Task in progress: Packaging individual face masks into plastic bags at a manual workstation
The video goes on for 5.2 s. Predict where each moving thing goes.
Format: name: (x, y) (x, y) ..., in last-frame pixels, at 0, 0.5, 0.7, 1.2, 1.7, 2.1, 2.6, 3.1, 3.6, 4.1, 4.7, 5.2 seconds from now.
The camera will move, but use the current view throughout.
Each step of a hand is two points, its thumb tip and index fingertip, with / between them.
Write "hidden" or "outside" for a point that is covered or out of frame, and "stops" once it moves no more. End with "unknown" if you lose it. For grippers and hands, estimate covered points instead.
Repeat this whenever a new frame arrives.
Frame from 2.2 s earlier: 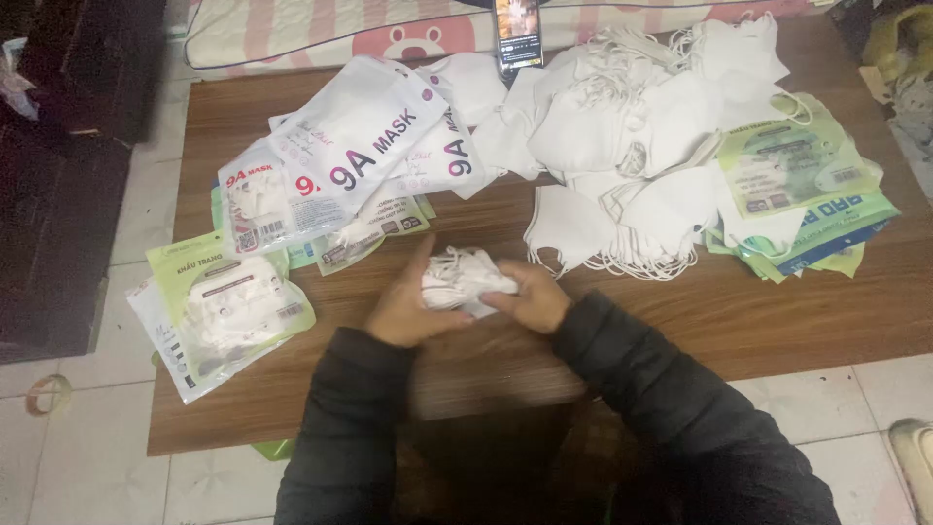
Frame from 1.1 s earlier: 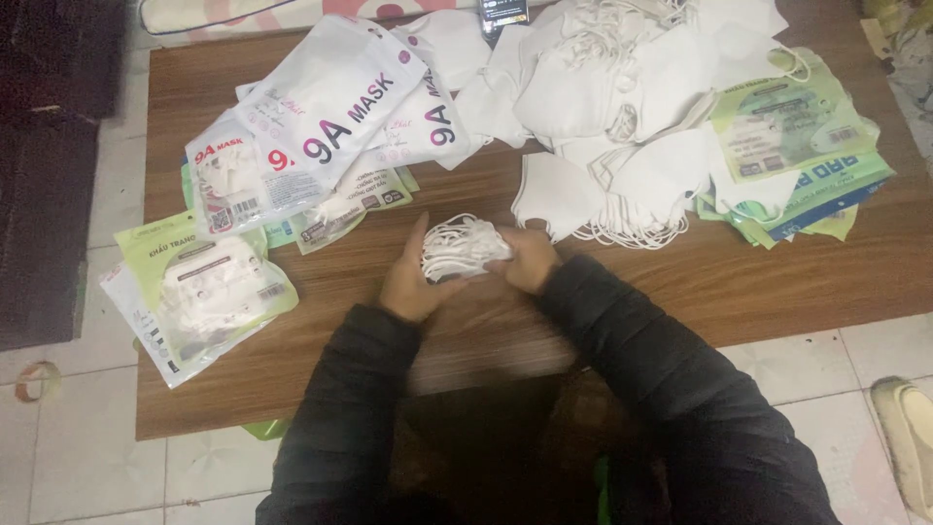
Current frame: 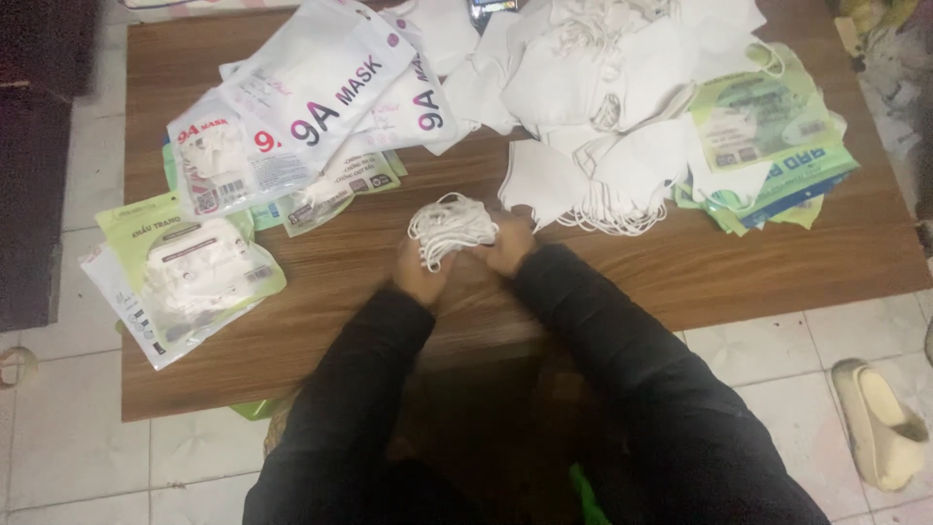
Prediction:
bundle of white masks: (452, 229) (441, 234) (442, 235) (378, 251) (347, 251) (346, 249) (341, 256) (272, 221) (409, 244) (501, 194) (511, 194) (504, 198)
light green plastic mask bag: (758, 112) (758, 112) (758, 112) (760, 124) (757, 124) (761, 119) (774, 114) (449, 312) (448, 315) (438, 290) stops
left hand: (463, 236)/(446, 217) (380, 252)/(368, 244) (468, 265)/(459, 273) (408, 267)/(403, 286) (378, 268)/(376, 282) (377, 271)/(377, 284) (371, 283)/(358, 271) (320, 247)/(320, 256) (423, 261)/(405, 242) (456, 289)/(436, 262) (484, 311)/(466, 263) (487, 311)/(470, 261)
right hand: (461, 248)/(472, 214) (470, 237)/(482, 221) (605, 174)/(606, 154) (687, 171)/(715, 157) (698, 171)/(707, 154) (703, 164)/(702, 164) (774, 118)/(774, 130) (432, 230)/(425, 214) (496, 173)/(462, 191) (500, 207)/(530, 191) (520, 205)/(537, 180) (499, 207)/(513, 180)

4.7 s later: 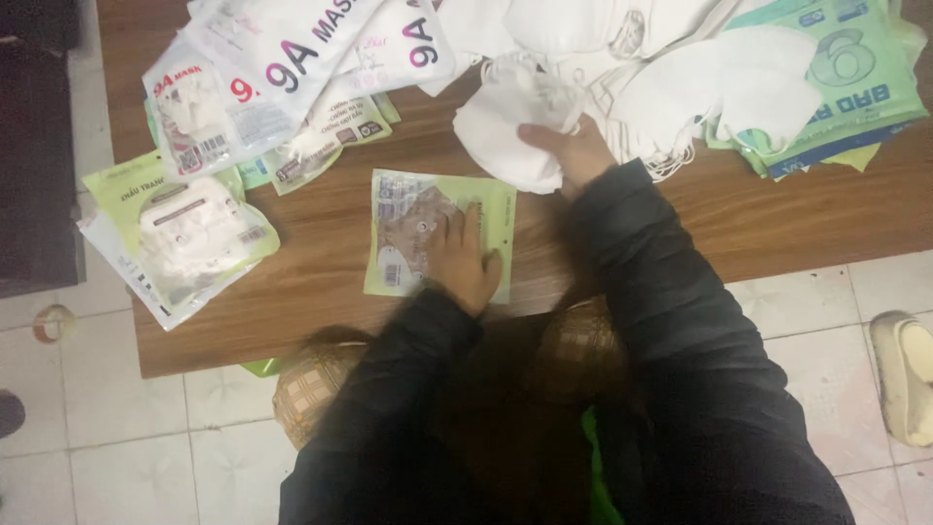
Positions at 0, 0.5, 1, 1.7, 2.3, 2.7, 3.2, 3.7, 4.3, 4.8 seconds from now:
bundle of white masks: (518, 125) (510, 131) (473, 196) (483, 212) (463, 204) (465, 224) (440, 227) (342, 238) (153, 152) (158, 146)
light green plastic mask bag: (440, 235) (438, 234) (411, 244) (400, 233) (399, 225) (392, 224) (398, 220) (351, 234) (162, 152) (176, 147)
left hand: (492, 256)/(472, 205) (495, 256)/(476, 204) (477, 225)/(476, 194) (425, 220)/(425, 222) (415, 221)/(413, 220) (422, 219)/(419, 223) (421, 224)/(420, 221) (434, 234)/(429, 229) (318, 261)/(309, 250) (428, 209)/(429, 196)
right hand: (526, 138)/(547, 109) (504, 142)/(522, 109) (474, 209)/(478, 166) (486, 219)/(483, 198) (464, 210)/(465, 184) (453, 232)/(453, 215) (449, 236)/(438, 209) (409, 224)/(404, 200) (265, 178)/(266, 139) (541, 122)/(564, 67)

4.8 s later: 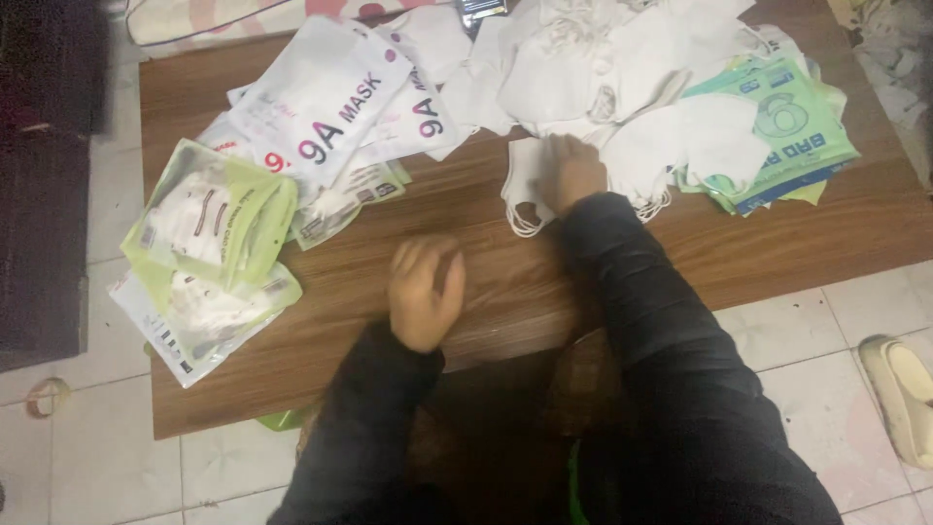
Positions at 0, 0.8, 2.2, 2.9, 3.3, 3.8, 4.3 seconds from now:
stack of folded white masks: (532, 178) (467, 259) (445, 245) (470, 248) (471, 256) (460, 248) (455, 248)
white folded mask: hidden (527, 193) (503, 219) (480, 244) (477, 253) (461, 246) (456, 246)
white folded mask: hidden hidden hidden (506, 194) (506, 194) (495, 210) (501, 215)
left hand: (457, 253)/(457, 242) (449, 228)/(453, 219) (417, 231)/(426, 226) (434, 225)/(442, 224) (442, 225)/(451, 220) (433, 223)/(442, 220) (426, 223)/(436, 218)
right hand: (537, 183)/(552, 138) (461, 242)/(461, 230) (505, 216)/(510, 198) (472, 225)/(479, 221) (465, 239)/(469, 229) (483, 195)/(492, 187) (503, 216)/(509, 197)

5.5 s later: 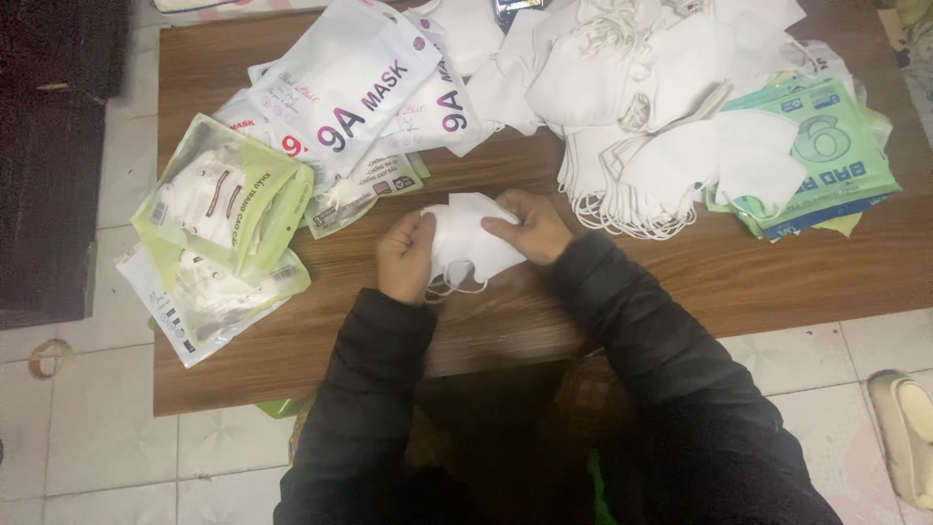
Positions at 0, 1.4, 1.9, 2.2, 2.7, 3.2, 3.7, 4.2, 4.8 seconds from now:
stack of folded white masks: (464, 242) (467, 244) (468, 244) (459, 234) (488, 253) (490, 251) (477, 239) (482, 240) (469, 230)
white folded mask: (663, 165) (684, 162) (652, 165) (546, 226) (496, 249) (494, 248) (484, 234) (490, 234) (477, 226)
left hand: (430, 216)/(439, 213) (440, 218)/(444, 211) (443, 218)/(449, 208) (438, 215)/(439, 204) (463, 222)/(467, 212) (465, 223)/(468, 212) (451, 219)/(453, 207) (457, 220)/(459, 209) (440, 211)/(441, 198)
right hand: (482, 221)/(490, 216) (641, 172)/(650, 141) (618, 163)/(618, 157) (538, 191)/(541, 182) (494, 222)/(497, 213) (486, 236)/(489, 215) (640, 152)/(658, 134) (601, 183)/(641, 128) (598, 172)/(637, 107)

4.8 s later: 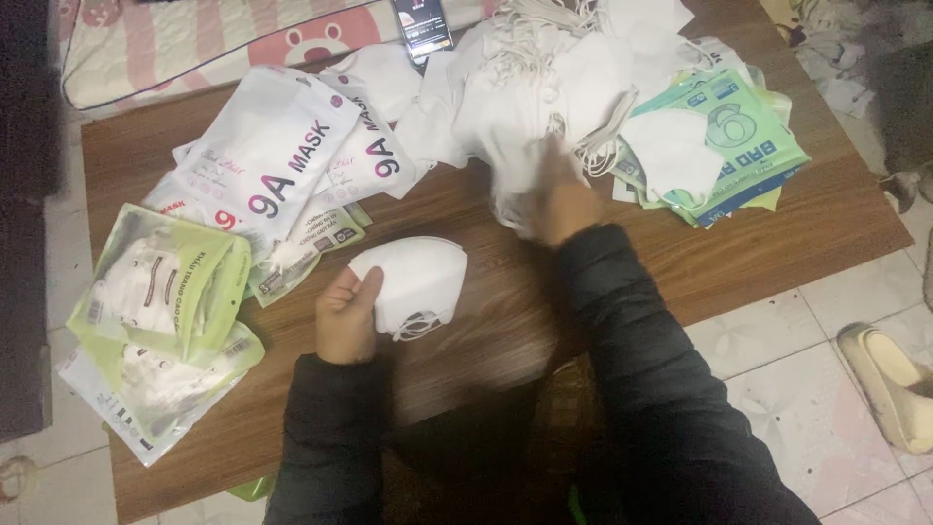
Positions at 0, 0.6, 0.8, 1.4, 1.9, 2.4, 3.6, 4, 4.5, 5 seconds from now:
white folded mask: hidden (504, 191) (504, 191) (504, 191) (499, 195) (431, 265) (419, 280) (416, 279) hidden hidden
white folded mask: hidden hidden hidden hidden hidden (500, 194) (500, 194) (491, 197) (405, 268) (389, 275)
right hand: (527, 203)/(550, 138) (518, 213)/(535, 170) (514, 209)/(539, 154) (521, 196)/(532, 155) (510, 200)/(508, 173) (436, 241)/(443, 233) (508, 206)/(517, 155) (507, 192)/(511, 171) (411, 267)/(421, 246) (425, 241)/(435, 229)

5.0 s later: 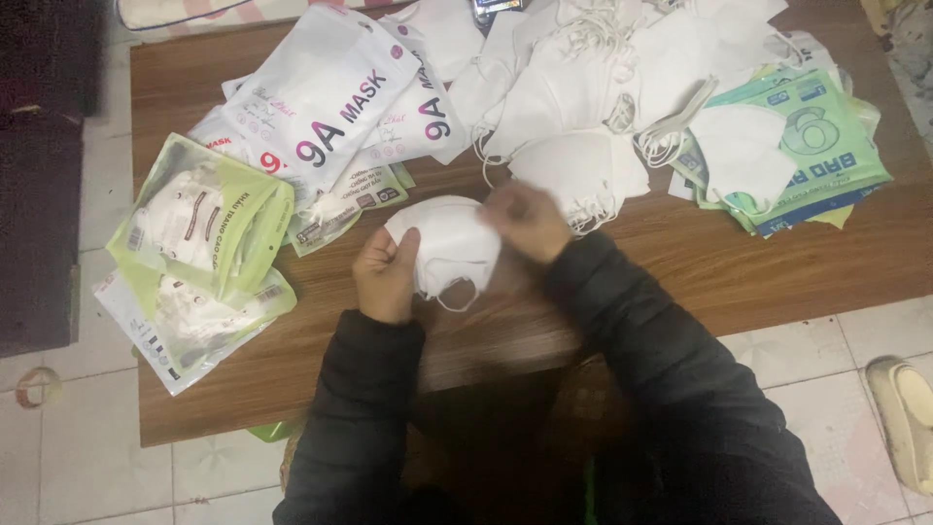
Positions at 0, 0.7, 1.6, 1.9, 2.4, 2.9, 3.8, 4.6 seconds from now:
white folded mask: (566, 172) (554, 177) (451, 241) (447, 241) (451, 244) (448, 244) (433, 241) hidden
white folded mask: hidden hidden (565, 170) (565, 170) (565, 170) (561, 174) (496, 217) (460, 242)
right hand: (474, 213)/(484, 202) (551, 181)/(565, 152) (451, 243)/(459, 231) (485, 205)/(501, 185) (559, 186)/(582, 127) (573, 170)/(579, 140) (513, 190)/(522, 176) (482, 216)/(491, 207)

